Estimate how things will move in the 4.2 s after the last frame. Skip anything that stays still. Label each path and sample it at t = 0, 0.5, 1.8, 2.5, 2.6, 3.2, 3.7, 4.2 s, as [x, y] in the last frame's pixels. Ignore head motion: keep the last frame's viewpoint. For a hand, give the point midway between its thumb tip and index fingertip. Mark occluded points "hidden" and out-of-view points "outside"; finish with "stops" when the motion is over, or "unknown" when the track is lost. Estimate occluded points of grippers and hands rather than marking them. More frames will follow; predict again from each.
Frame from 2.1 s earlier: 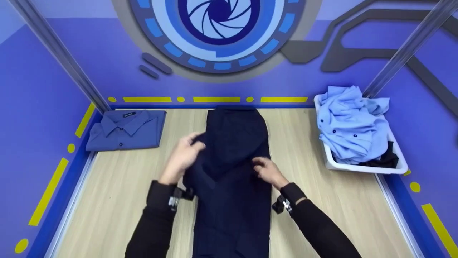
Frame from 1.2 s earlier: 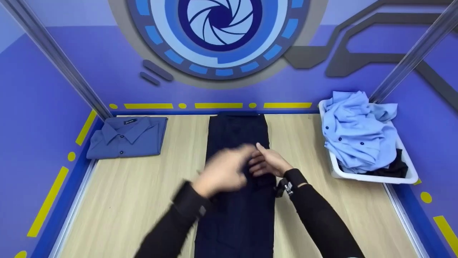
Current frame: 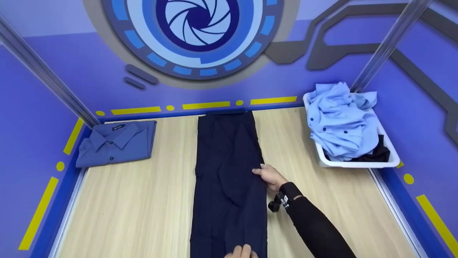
dark navy button-up shirt: [230, 184] [229, 185] [232, 174] [232, 176] [232, 176] [230, 182] stops
right hand: [253, 172] [256, 175] [246, 126] [253, 149] [251, 148] [263, 198] [262, 218] [261, 219]

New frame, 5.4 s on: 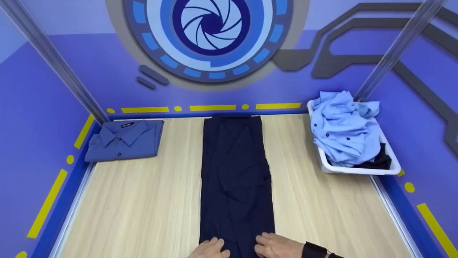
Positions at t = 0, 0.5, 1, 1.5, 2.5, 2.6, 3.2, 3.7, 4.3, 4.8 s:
dark navy button-up shirt: [235, 186] [235, 186] [235, 181] [235, 179] [236, 177] [236, 177] [237, 179] stops
left hand: outside [225, 253] [225, 232] [220, 226] [216, 210] [217, 210] [219, 217] [215, 220] [224, 234] [223, 232]
right hand: outside [265, 250] [265, 230] [266, 224] [275, 214] [273, 213] [275, 218] [268, 223] [269, 231] [272, 232]

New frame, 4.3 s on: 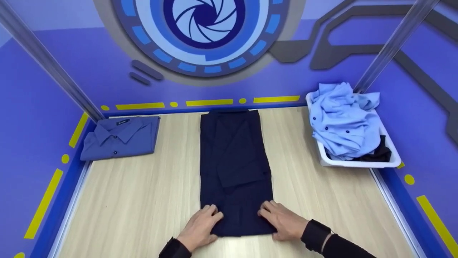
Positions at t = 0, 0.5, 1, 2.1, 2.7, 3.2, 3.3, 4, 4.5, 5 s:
dark navy button-up shirt: [235, 173] [237, 177] [236, 176] [235, 163] [235, 161] [235, 161] [235, 161] [236, 170] stops
left hand: [223, 230] [222, 229] [221, 216] [210, 165] [208, 169] [210, 178] [210, 185] [208, 192] [224, 205] [222, 202]

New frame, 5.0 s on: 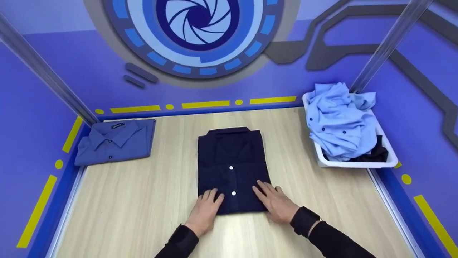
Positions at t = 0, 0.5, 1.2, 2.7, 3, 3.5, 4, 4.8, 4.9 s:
dark navy button-up shirt: [233, 172] [234, 172] [236, 182] [237, 174] [238, 179] [237, 177] stops
left hand: [219, 205] [218, 205] [216, 212] [209, 161] [210, 171] [207, 169] [228, 183] [224, 188] [224, 189]
right hand: [263, 200] [267, 200] [277, 210] [268, 159] [268, 173] [268, 166] [255, 184] [261, 185] [261, 183]

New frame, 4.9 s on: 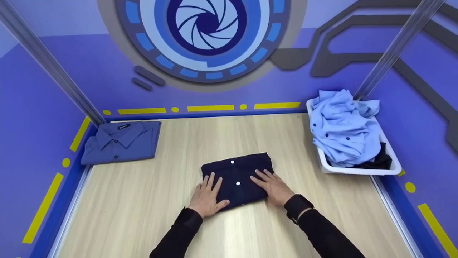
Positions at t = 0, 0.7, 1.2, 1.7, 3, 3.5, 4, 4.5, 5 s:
dark navy button-up shirt: [238, 180] [237, 195] [242, 197] [241, 198] [242, 200] [241, 200] [244, 203] [243, 202] [243, 188]
left hand: [227, 192] [243, 225] [242, 194] [240, 184] [224, 194] [222, 178] [223, 186] [222, 185] [222, 174]
right hand: [264, 188] [268, 171] [258, 182] [257, 205] [275, 179] [270, 177] [265, 182] [268, 184] [271, 170]

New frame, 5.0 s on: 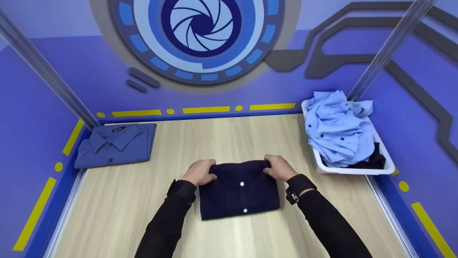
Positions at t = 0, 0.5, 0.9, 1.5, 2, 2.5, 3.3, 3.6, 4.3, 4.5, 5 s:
dark navy button-up shirt: [239, 189] [237, 164] [239, 169] [238, 199] [238, 202] [238, 202] [239, 202] [239, 202] [239, 198] [239, 197] [238, 193]
left hand: [218, 176] [216, 161] [217, 177] [218, 220] [223, 223] [214, 201] [211, 200] [212, 200] [214, 204] [218, 204] [226, 205]
right hand: [268, 171] [270, 158] [270, 174] [274, 219] [272, 228] [269, 203] [273, 198] [272, 202] [272, 206] [271, 204] [267, 199]

